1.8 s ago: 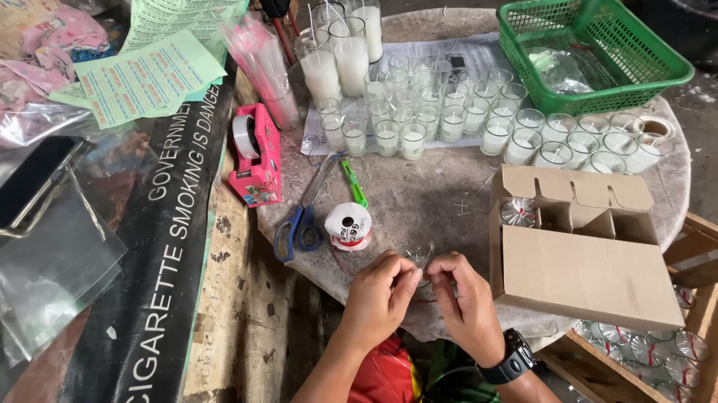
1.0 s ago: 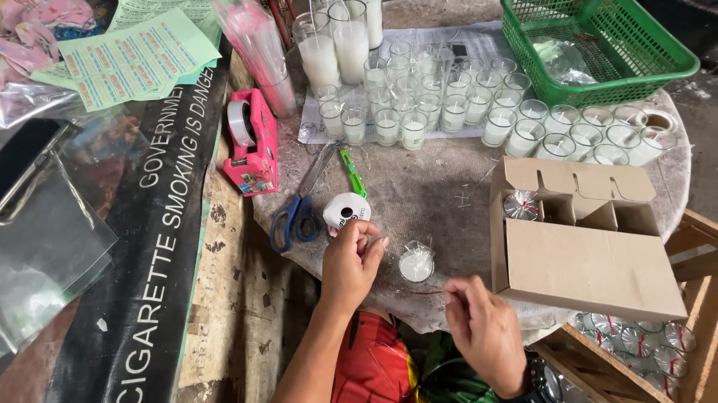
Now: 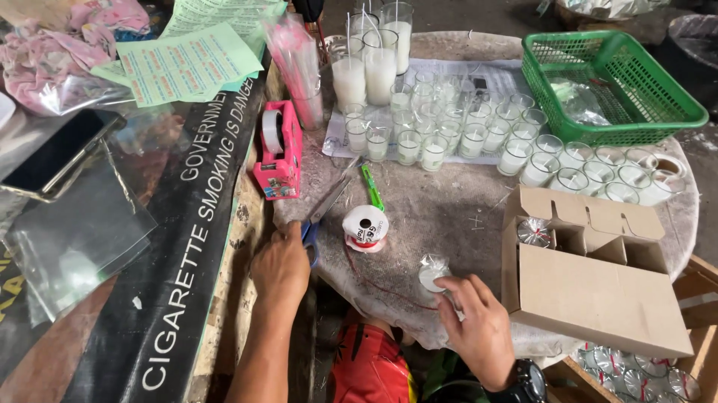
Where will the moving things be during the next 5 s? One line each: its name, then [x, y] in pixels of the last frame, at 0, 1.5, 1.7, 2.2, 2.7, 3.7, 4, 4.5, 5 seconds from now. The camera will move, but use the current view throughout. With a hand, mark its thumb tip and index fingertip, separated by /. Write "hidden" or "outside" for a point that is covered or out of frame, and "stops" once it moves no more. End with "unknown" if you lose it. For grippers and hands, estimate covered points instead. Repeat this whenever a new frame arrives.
blue-handled scissors: [313, 222] [421, 348] [428, 331] [324, 246] [329, 210] [318, 220] stops
left hand: [290, 247]/[294, 223] [419, 393]/[419, 376] [428, 368]/[435, 344] [347, 275]/[318, 247] [352, 244]/[342, 233] [422, 248]/[423, 247] [431, 251]/[430, 250] [428, 249]/[427, 244] [457, 269]/[445, 266]
right hand: [437, 299]/[438, 281] [484, 289]/[472, 289] [481, 303]/[472, 301] [443, 309]/[432, 291] [439, 307]/[442, 311] [470, 253]/[472, 258] [464, 394]/[434, 358] [466, 240]/[465, 246] [461, 273]/[465, 271]

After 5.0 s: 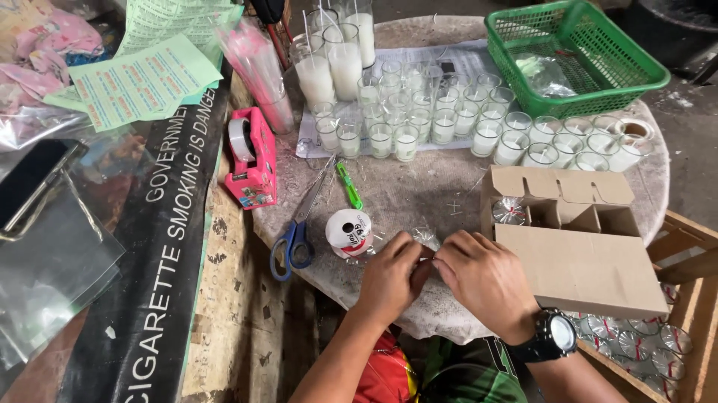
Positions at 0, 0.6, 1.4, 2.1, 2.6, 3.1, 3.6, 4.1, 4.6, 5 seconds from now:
small plastic-wrapped glass candle: [425, 245] [425, 245] [425, 245] [425, 245] [425, 245] [425, 245] [425, 245] [417, 259] stops
left hand: [434, 258]/[422, 257] [412, 251]/[415, 252] [413, 257]/[408, 262] [411, 258]/[404, 264] [400, 280]/[394, 287] [395, 281]/[384, 286] [397, 290]/[397, 292] [401, 288]/[394, 292] [409, 295]/[402, 304] [404, 294]/[397, 282]
right hand: [437, 262]/[442, 260] [427, 257]/[429, 249] [430, 257]/[433, 254] [431, 259]/[429, 261] [427, 256]/[426, 257] [414, 259]/[417, 253] [414, 253]/[414, 232] [406, 260]/[409, 244] [411, 248]/[412, 252] [413, 258]/[425, 233]

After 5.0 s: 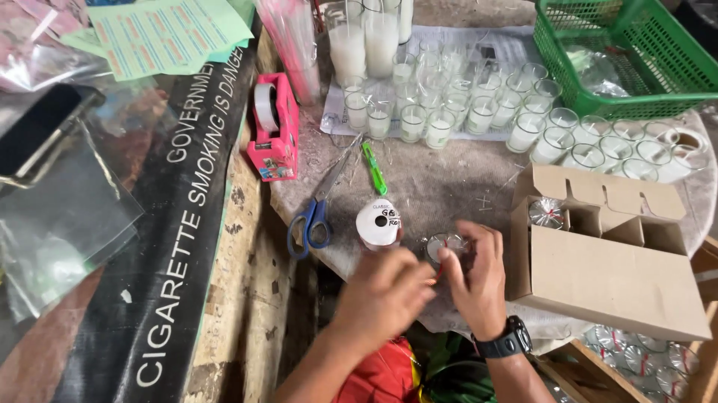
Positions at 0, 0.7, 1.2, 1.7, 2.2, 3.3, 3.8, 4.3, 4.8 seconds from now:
blue-handled scissors: [316, 201] [320, 215] [391, 294] [407, 336] [434, 298] [397, 250] [402, 250] [327, 193] [321, 188]
small plastic-wrapped glass candle: [444, 250] [449, 241] [449, 241] [449, 241] [449, 241] [456, 238] [459, 240] [451, 237] [577, 280]
left hand: [433, 288]/[428, 275] [322, 249]/[315, 220] [399, 344]/[400, 304] [407, 384]/[398, 357] [440, 336]/[426, 314] [375, 296]/[381, 242] [375, 281]/[384, 252] [338, 228]/[314, 206] [326, 208]/[307, 210]
right hand: [445, 250]/[461, 226] [455, 262]/[471, 230] [460, 264]/[475, 258] [478, 256]/[473, 261] [482, 259]/[477, 259] [465, 240]/[457, 236] [464, 235]/[459, 239] [440, 254]/[462, 231] [566, 295]/[576, 262]

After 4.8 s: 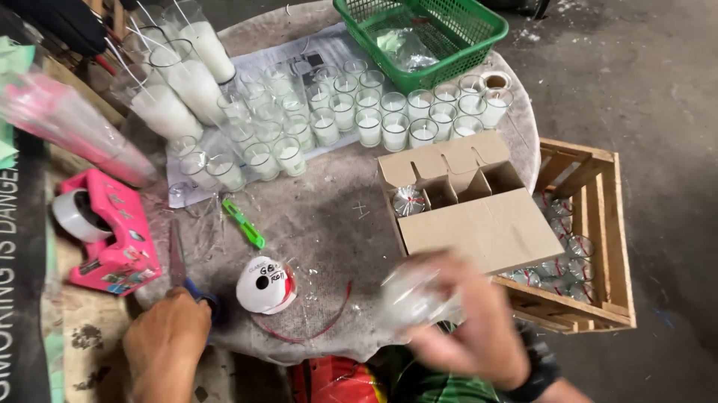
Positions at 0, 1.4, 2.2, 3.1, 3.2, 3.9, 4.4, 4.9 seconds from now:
small plastic-wrapped glass candle: [413, 298] [445, 182] [437, 195] stops
small plastic-wrapped glass candle: [291, 157] [291, 157] [291, 157] [290, 154] [290, 150] [356, 287] [350, 287] [348, 290]
left hand: [197, 302]/[182, 310] [207, 296]/[180, 303] [208, 298]/[183, 302] [306, 172]/[285, 147] [287, 177]/[286, 150] [275, 299]/[278, 304] [214, 240]/[214, 245] [106, 342]/[99, 352]
right hand: [404, 323]/[404, 280] [444, 198]/[436, 163] [451, 201]/[449, 183] [347, 321]/[336, 311] [348, 317]/[337, 308] [349, 315]/[358, 266] [340, 313]/[353, 264] [340, 320]/[356, 264]

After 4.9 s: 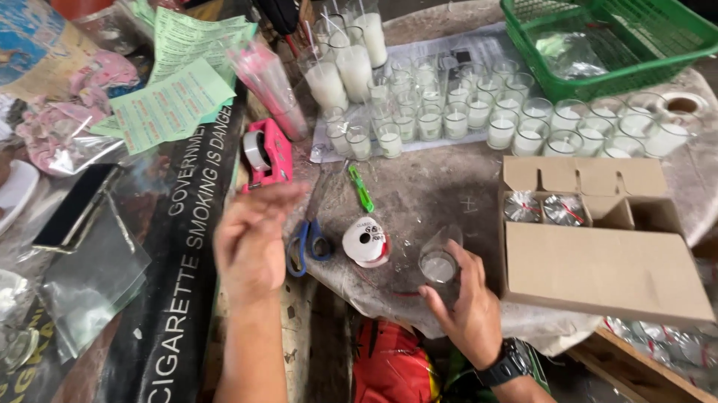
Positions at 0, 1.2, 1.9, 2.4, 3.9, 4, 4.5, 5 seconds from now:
small plastic-wrapped glass candle: [439, 266] [429, 268] [427, 272] [407, 270] [416, 270] [415, 268] [419, 273] [422, 273]
thin gold string: hidden hidden hidden [404, 313] [404, 235] [406, 232] [422, 246] [430, 255]
left hand: [278, 223]/[274, 226] [422, 273]/[411, 261] [407, 278]/[417, 280] [387, 314]/[400, 240] [415, 279]/[421, 242] [417, 278]/[421, 246] [421, 263]/[410, 273] [419, 267]/[410, 276]
right hand: [424, 288]/[453, 245] [425, 288]/[444, 249] [424, 291]/[442, 251] [418, 328]/[427, 287] [425, 276]/[427, 239] [425, 270]/[423, 249] [432, 266]/[425, 260] [443, 279]/[430, 251]

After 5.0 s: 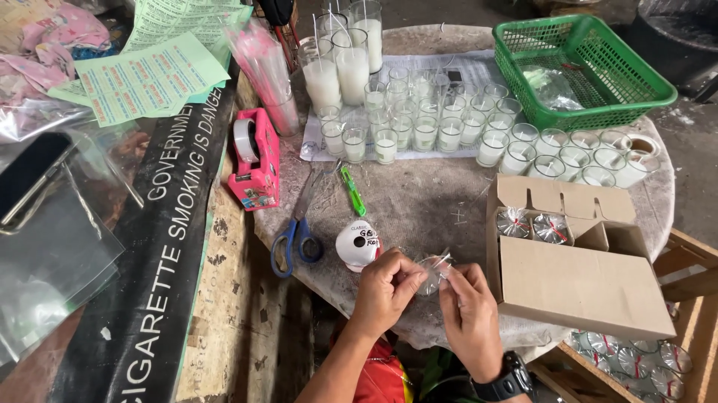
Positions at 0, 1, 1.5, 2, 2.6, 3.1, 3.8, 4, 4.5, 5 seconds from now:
small plastic-wrapped glass candle: [430, 278] [424, 283] [421, 284] [418, 284] [427, 312] [442, 316] [419, 314] [430, 292] [420, 277] [421, 318]
thin gold string: [435, 261] [424, 270] [418, 275] [414, 274] [402, 287] [424, 290] [427, 288] [466, 263] [466, 251] [474, 276]
left hand: [425, 272]/[415, 281] [421, 276]/[414, 285] [414, 282]/[409, 283] [419, 278]/[407, 281] [381, 270]/[385, 278] [364, 277]/[354, 285] [413, 283]/[401, 286] [406, 292]/[400, 301] [393, 367]/[412, 381] [395, 287]/[402, 311]
right hand: [446, 286]/[434, 257] [428, 286]/[426, 264] [428, 288]/[419, 265] [429, 290]/[420, 266] [428, 305]/[424, 295] [438, 308]/[433, 301] [441, 295]/[426, 298] [465, 274]/[454, 278] [461, 263]/[451, 271] [458, 301]/[450, 317]

